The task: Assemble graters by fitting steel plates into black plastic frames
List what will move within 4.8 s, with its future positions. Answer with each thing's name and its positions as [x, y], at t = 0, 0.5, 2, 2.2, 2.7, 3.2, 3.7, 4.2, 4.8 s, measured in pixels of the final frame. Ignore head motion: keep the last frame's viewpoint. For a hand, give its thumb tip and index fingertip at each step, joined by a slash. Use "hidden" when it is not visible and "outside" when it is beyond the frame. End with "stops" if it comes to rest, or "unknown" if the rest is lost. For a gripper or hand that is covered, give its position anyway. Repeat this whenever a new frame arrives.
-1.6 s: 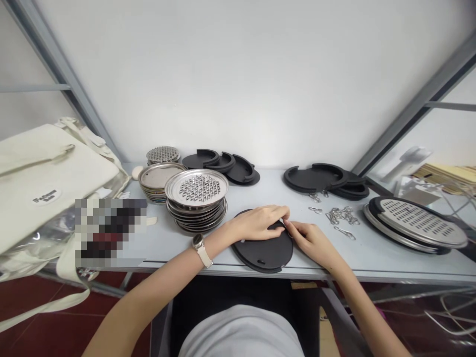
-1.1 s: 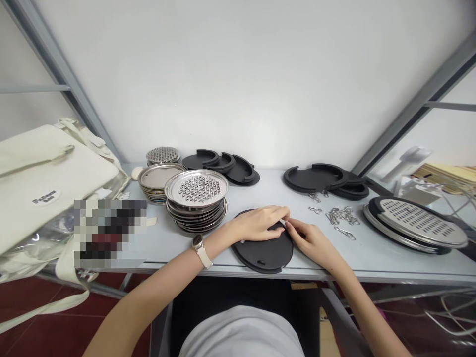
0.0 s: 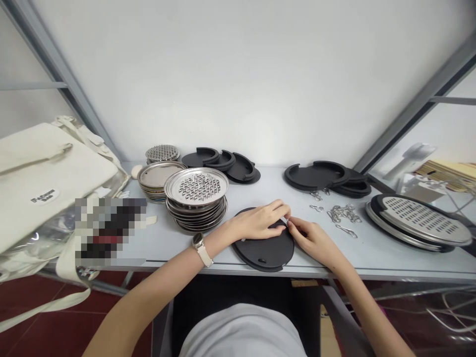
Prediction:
right hand: [287, 225]/[291, 236] [287, 225]/[291, 237] [287, 226]/[293, 238] [290, 228]/[300, 239] [289, 229]/[302, 241] [289, 223]/[295, 237] [288, 223]/[291, 237] [285, 220]/[283, 231] [287, 221]/[286, 235]

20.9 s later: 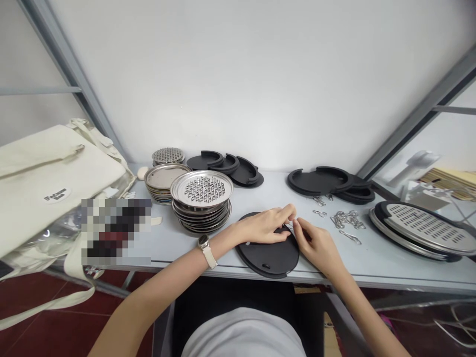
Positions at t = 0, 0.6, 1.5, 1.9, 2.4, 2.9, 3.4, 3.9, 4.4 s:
left hand: [287, 235]/[294, 225] [288, 235]/[295, 227] [287, 231]/[292, 223] [288, 231]/[292, 224] [287, 231]/[291, 224] [288, 230]/[289, 223] [288, 231]/[275, 228] stops
right hand: [293, 225]/[296, 237] [295, 225]/[297, 235] [290, 222]/[294, 233] [290, 224]/[289, 226] [291, 224]/[288, 226] [291, 225]/[286, 220] [291, 225]/[287, 228] [289, 225]/[287, 218] [290, 224]/[285, 220]

